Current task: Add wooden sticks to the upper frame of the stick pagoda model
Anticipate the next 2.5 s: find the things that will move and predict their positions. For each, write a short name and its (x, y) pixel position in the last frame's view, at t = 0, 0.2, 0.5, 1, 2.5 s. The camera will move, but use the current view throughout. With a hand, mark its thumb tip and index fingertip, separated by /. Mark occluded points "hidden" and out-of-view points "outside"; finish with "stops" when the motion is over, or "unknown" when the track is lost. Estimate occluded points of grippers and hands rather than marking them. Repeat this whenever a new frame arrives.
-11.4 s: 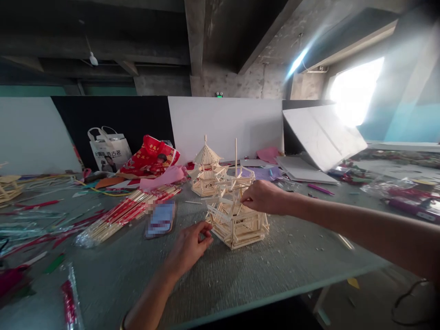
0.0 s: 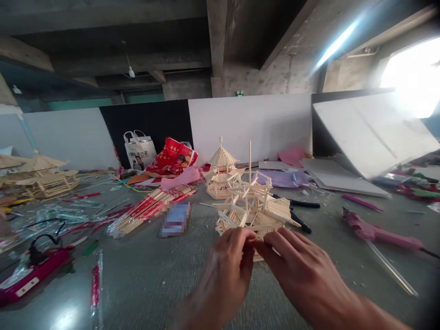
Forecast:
short wooden stick: (253, 240) (250, 222) (251, 219) (249, 216) hidden
left hand: (251, 249)/(260, 241) (246, 241)/(247, 223) (223, 245)/(221, 232) (220, 258)/(220, 246) (249, 211)/(250, 220)
right hand: (264, 248)/(265, 257) (266, 237)/(268, 244) (264, 211)/(266, 218) (265, 213)/(263, 219) (268, 214)/(266, 218)

